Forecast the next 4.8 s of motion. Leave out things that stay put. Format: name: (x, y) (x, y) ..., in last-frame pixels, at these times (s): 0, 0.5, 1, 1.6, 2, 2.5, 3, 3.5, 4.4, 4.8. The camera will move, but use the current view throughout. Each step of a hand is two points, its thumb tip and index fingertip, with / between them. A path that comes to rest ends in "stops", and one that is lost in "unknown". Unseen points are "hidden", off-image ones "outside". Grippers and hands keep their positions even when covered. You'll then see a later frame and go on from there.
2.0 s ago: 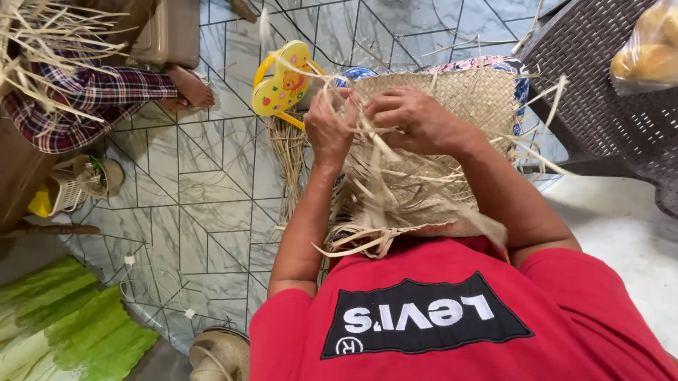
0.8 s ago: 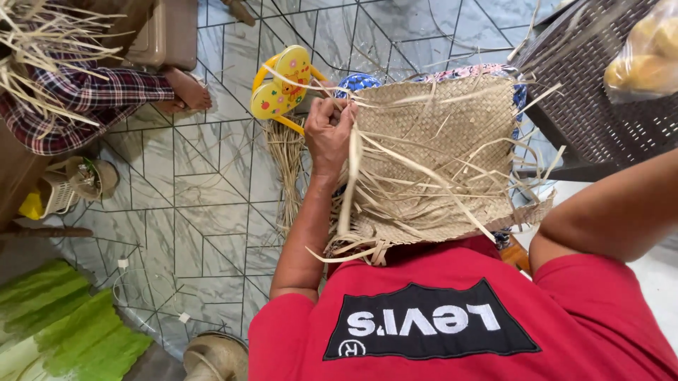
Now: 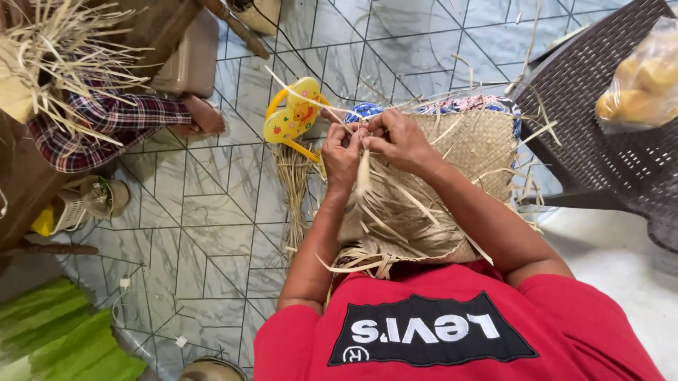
woven straw bag with loose strips: (432, 186) (433, 188) (433, 189) (416, 184) (414, 184) (430, 181) stops
left hand: (365, 130)/(362, 130) (375, 136)/(366, 126) (323, 100)/(335, 108) (305, 134)/(290, 127) (340, 147)/(327, 141) (360, 133)/(348, 139) (368, 135)/(356, 140) (365, 133)/(356, 137) (164, 204)/(96, 235) (358, 143)/(348, 146)
right hand: (365, 145)/(372, 133) (371, 153)/(374, 137) (371, 149)/(366, 137) (373, 148)/(369, 133) (376, 146)/(372, 131) (367, 140)/(371, 140) (362, 125)/(366, 125) (376, 123)/(376, 127) (364, 133)/(368, 127) (371, 130)/(372, 120)

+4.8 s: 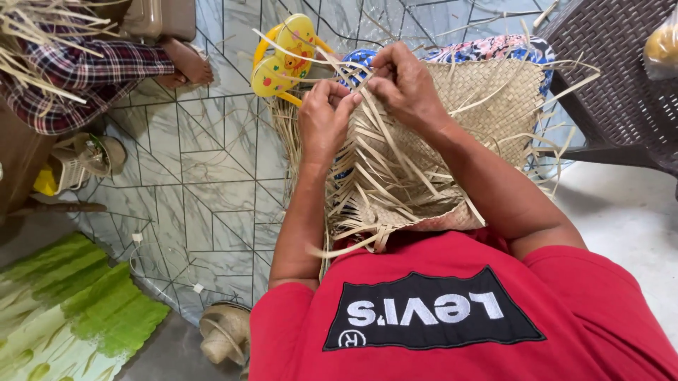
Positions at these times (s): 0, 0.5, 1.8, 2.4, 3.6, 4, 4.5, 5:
woven straw bag with loose strips: (439, 146) (438, 148) (439, 148) (434, 150) (431, 152) (434, 152) (435, 150) (426, 154)
right hand: (373, 81)/(374, 68) (375, 82)/(385, 93) (365, 90)/(376, 98) (407, 83)/(412, 82) (351, 82)/(358, 80) (361, 108)/(359, 109) (369, 90)/(383, 102) (335, 69)/(341, 84)

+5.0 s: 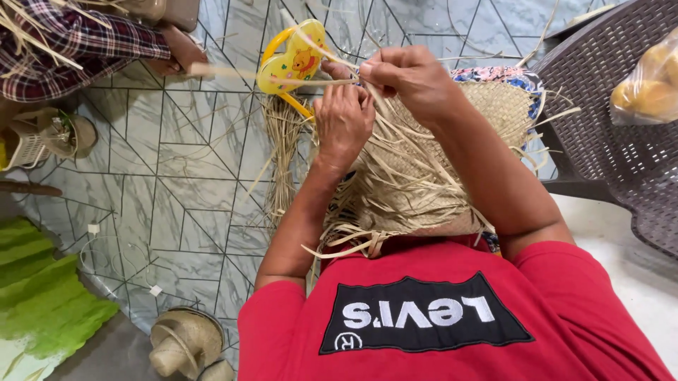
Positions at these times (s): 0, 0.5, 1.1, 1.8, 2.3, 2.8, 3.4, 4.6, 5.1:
woven straw bag with loose strips: (436, 161) (438, 161) (438, 159) (439, 160) (439, 163) (439, 162) (443, 160) (479, 156) (450, 165)
left hand: (371, 97)/(361, 100) (370, 95)/(368, 95) (367, 91)/(362, 99) (371, 93)/(366, 98) (383, 95)/(376, 101) (371, 98)/(369, 96) (377, 94)/(374, 95) (382, 107)/(381, 106) (378, 107)/(374, 104)
right hand: (364, 68)/(368, 83) (377, 75)/(382, 78) (366, 70)/(370, 77) (410, 71)/(405, 77) (377, 68)/(390, 91) (372, 71)/(374, 73) (392, 74)/(394, 73) outside (374, 136)/(383, 124)

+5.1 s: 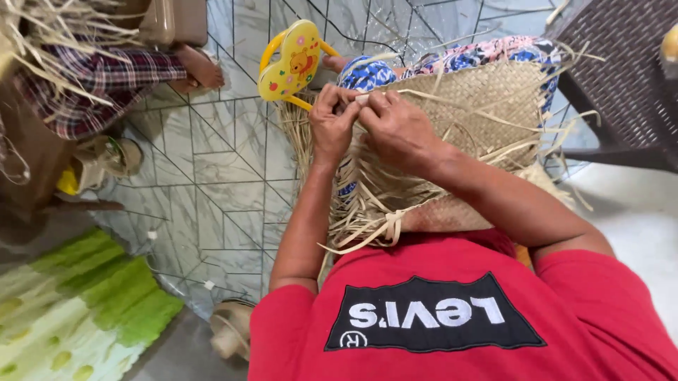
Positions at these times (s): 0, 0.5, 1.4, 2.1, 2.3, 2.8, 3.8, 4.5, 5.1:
left hand: (364, 101)/(360, 98) (289, 44)/(291, 45) (361, 73)/(356, 70) (358, 65)/(352, 77) (372, 60)/(361, 71) (362, 88)/(357, 87) (342, 132)/(341, 131) (376, 82)/(369, 83) (375, 82)/(365, 91)
right hand: (364, 130)/(370, 117) (371, 127)/(382, 125) (379, 82)/(382, 76) (380, 71)/(383, 75) (380, 72)/(386, 76) (384, 82)/(386, 81) (393, 75)/(396, 84) (387, 76)/(387, 78) (391, 82)/(390, 67)

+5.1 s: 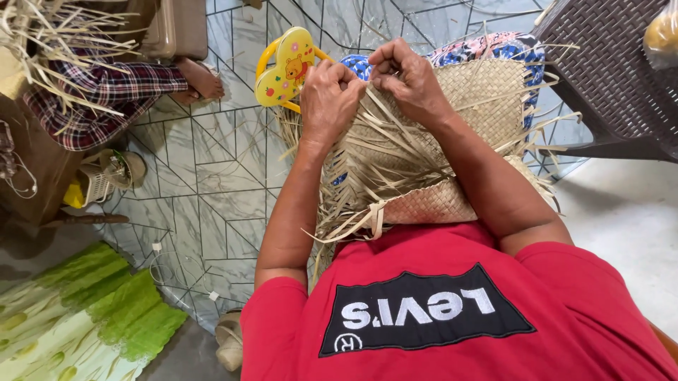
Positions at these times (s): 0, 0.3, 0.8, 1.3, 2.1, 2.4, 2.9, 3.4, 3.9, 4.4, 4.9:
left hand: (360, 82)/(351, 92) (360, 79)/(351, 89) (357, 76)/(348, 78) (357, 63)/(358, 65) (357, 78)/(354, 83) (353, 83)/(347, 88) (355, 83)/(349, 90) (355, 84)/(349, 88) (368, 79)/(371, 70) (354, 86)/(355, 83) (353, 85)/(346, 94)
right hand: (376, 81)/(373, 66) (374, 79)/(374, 66) (370, 81)/(368, 82) (371, 73)/(374, 80) (370, 71)/(372, 79) (374, 71)/(375, 78) (371, 77)/(374, 79) (373, 77)/(374, 81) (376, 77)/(375, 80) (376, 77)/(373, 79) (375, 75)/(372, 76)

